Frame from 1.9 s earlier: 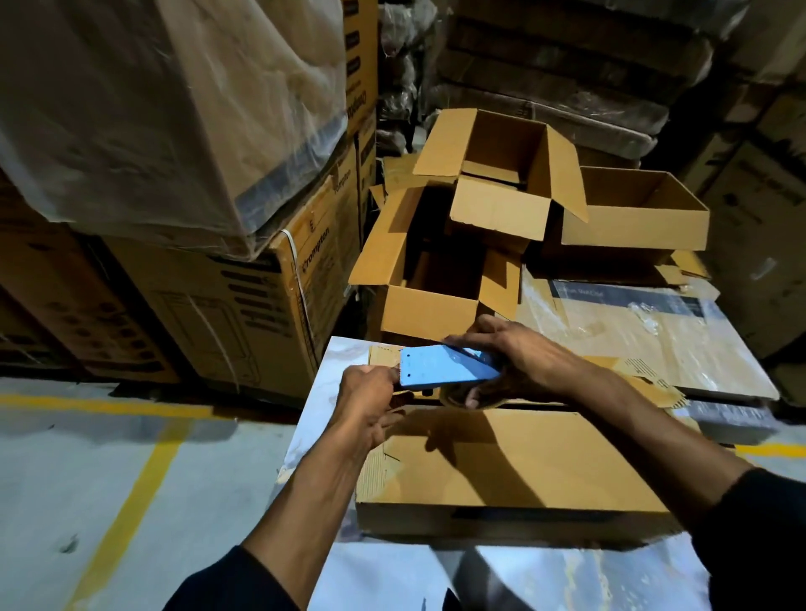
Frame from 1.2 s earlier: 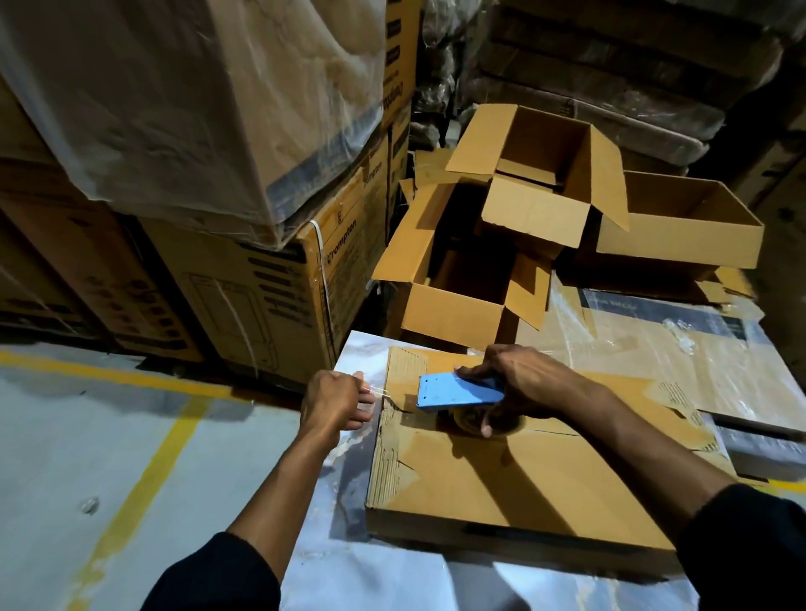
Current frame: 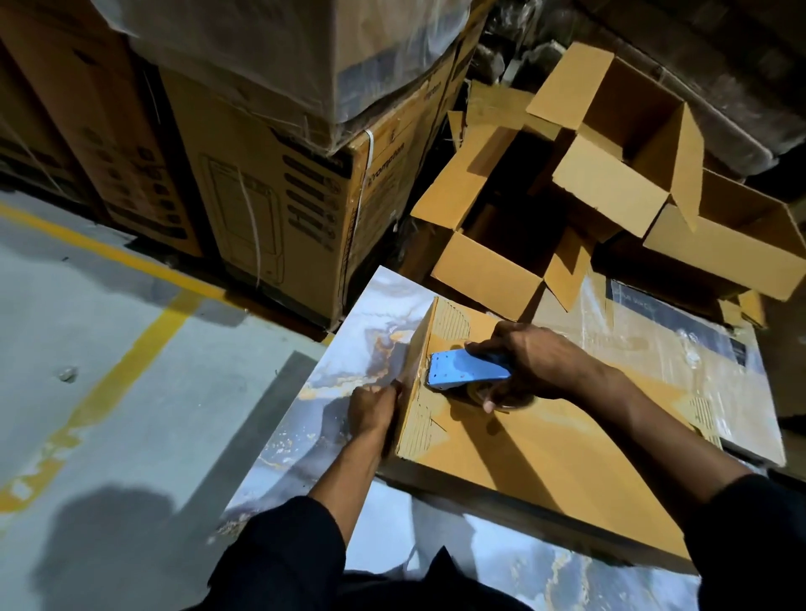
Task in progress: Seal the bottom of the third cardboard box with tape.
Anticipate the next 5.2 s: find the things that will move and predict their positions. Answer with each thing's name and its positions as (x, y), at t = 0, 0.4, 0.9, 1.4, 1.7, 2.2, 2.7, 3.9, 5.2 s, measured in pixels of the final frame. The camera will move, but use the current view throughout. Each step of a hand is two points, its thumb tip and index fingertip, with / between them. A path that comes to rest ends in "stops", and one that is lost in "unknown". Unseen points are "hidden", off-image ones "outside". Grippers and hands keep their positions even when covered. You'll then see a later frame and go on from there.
blue tape dispenser: (479, 374) (478, 372) (471, 367) (492, 378) (507, 388) (502, 390) (483, 391) (550, 417) (601, 435)
closed brown cardboard box: (548, 435) (552, 436) (552, 435) (564, 439) (560, 439) (552, 439) (543, 442) stops
left hand: (400, 376)/(400, 392) (399, 339)/(409, 330) (427, 353)/(429, 328) (471, 413)/(431, 332) (481, 430)/(448, 349) (486, 450)/(451, 367) (470, 453)/(440, 366) (508, 462)/(459, 374) (539, 470)/(496, 389)
right hand: (476, 387)/(464, 331) (473, 387)/(463, 331) (467, 385)/(465, 327) (489, 384)/(479, 363) (506, 413)/(490, 369) (505, 397)/(500, 366) (489, 397)/(488, 381) (552, 414)/(535, 376) (622, 443)/(605, 427)

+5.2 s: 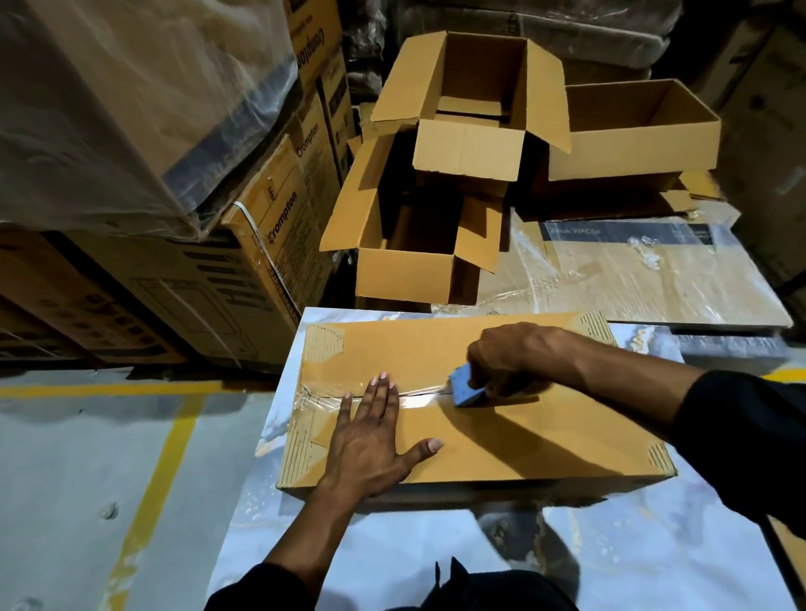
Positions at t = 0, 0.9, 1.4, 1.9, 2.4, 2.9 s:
blue tape dispenser: (479, 384) (489, 388) (472, 393) (567, 384) (565, 389) (620, 386)
closed brown cardboard box: (466, 406) (451, 411) stops
left hand: (434, 438)/(392, 379) (463, 459)/(425, 385) (490, 455)/(438, 384) (493, 455)/(439, 385) (549, 452)/(492, 379) (551, 452)/(501, 380)
right hand: (495, 384)/(483, 375) (486, 397)/(465, 356) (477, 410)/(461, 389) (580, 396)/(555, 380) (573, 399)/(562, 385) (644, 392)/(632, 376)

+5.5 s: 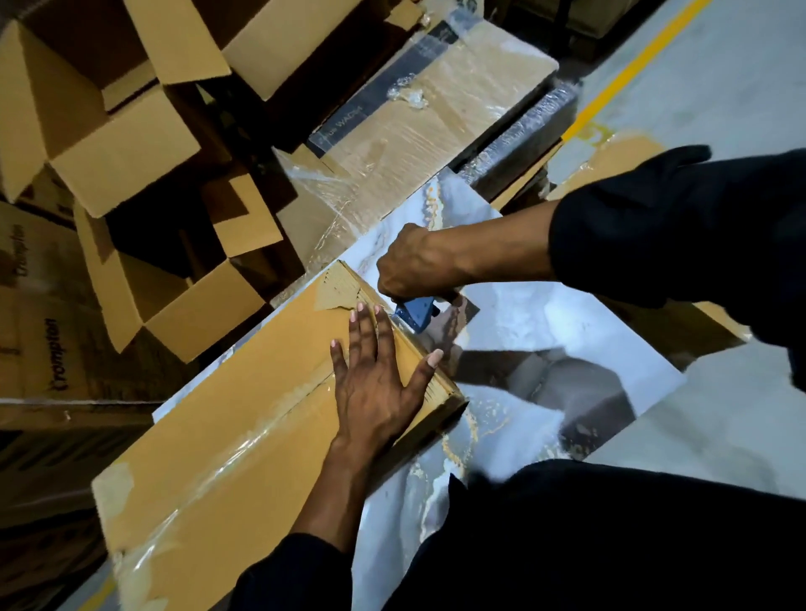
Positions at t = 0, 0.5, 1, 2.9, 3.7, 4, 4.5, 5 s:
blue tape dispenser: hidden (450, 326) (509, 336) (448, 367) stops
closed brown cardboard box: (271, 435) (277, 432) (271, 434) (274, 424) (272, 444) (270, 450) (286, 373) (291, 359)
left hand: (431, 352)/(378, 307) (430, 353)/(379, 308) (430, 354)/(376, 307) (366, 298)/(343, 288) (377, 306)/(341, 293) (367, 385)/(323, 372) (321, 409)/(299, 395) (322, 399)/(289, 379)

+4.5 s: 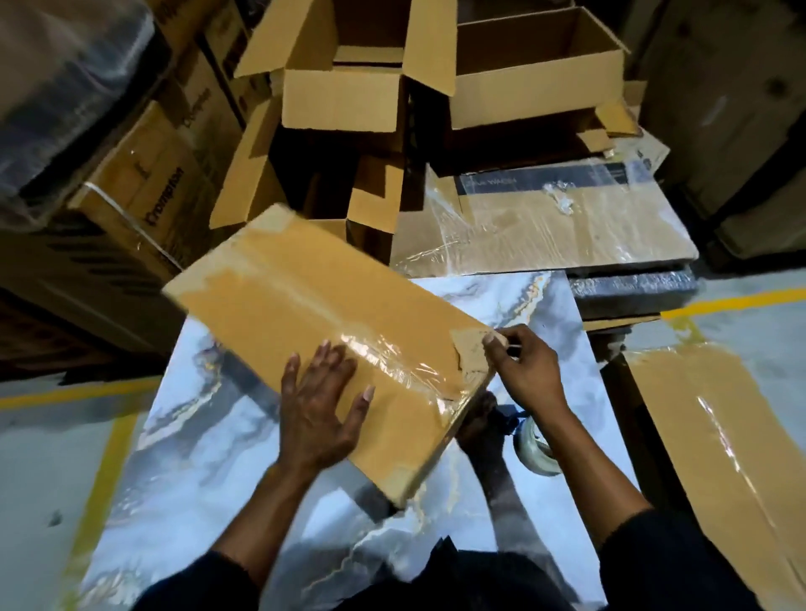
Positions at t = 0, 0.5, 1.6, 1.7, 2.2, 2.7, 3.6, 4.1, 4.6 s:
blue tape dispenser: (533, 440) (533, 440) (549, 426) (542, 420) (282, 478) (204, 579) (337, 489) (336, 484) (323, 499)
left hand: (364, 387)/(351, 363) (377, 380)/(355, 345) (439, 392)/(436, 370) (430, 392)/(434, 388) (263, 419)/(308, 430) (225, 477)/(250, 485) (252, 485)/(263, 501) (251, 519)/(256, 517) (303, 541)/(299, 470)
right hand: (487, 338)/(494, 344) (444, 382)/(454, 361) (558, 411)/(534, 388) (568, 406)/(532, 376) (388, 416)/(346, 375) (305, 529)/(265, 448) (378, 445)/(330, 402) (376, 453)/(331, 410) (351, 495)/(336, 453)

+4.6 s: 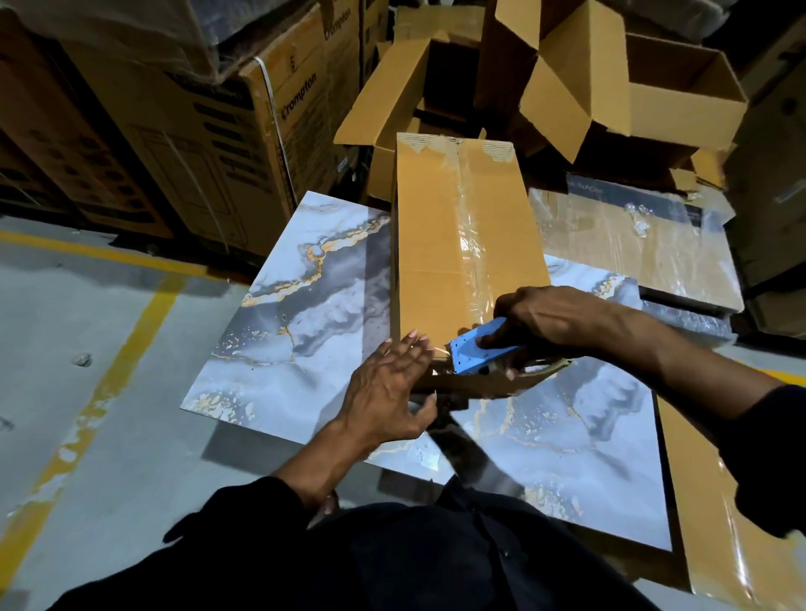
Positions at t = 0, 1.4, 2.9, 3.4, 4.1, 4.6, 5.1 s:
blue tape dispenser: (497, 350) (648, 360) (579, 406) (578, 388) stops
closed brown cardboard box: (470, 254) (477, 263) (494, 268) (488, 270) (465, 253) (463, 262) (465, 262)
left hand: (431, 394)/(428, 346) (522, 419)/(508, 358) (602, 406)/(564, 374) (606, 338)/(585, 343) (582, 349)/(578, 342) (593, 368)/(575, 349) (599, 384)/(560, 360)
right hand: (500, 363)/(479, 335) (683, 370)/(647, 344) (603, 398)/(606, 403) (568, 373)/(558, 349) (512, 406)/(572, 369) (483, 438)/(506, 386) (527, 409)/(563, 394)

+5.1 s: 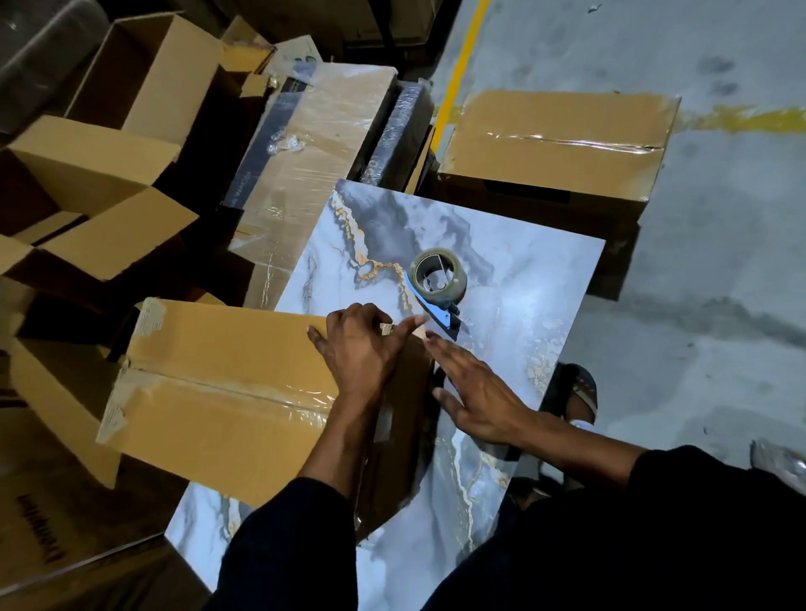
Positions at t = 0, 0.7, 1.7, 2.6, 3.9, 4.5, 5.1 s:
closed brown cardboard box: (264, 406) (253, 417) (247, 428) (245, 428) (227, 436) (223, 467) (233, 505)
left hand: (419, 309)/(390, 334) (319, 430)/(317, 405) (378, 548)/(329, 459) (376, 516)/(335, 461) (341, 503)/(333, 469) (281, 552)/(293, 533) (323, 468)/(271, 455)
right hand: (438, 384)/(428, 337) (392, 421)/(415, 346) (398, 442)/(337, 447) (376, 531)/(341, 440) (360, 475)/(329, 386) (341, 457)/(376, 423) (308, 414)/(261, 402)

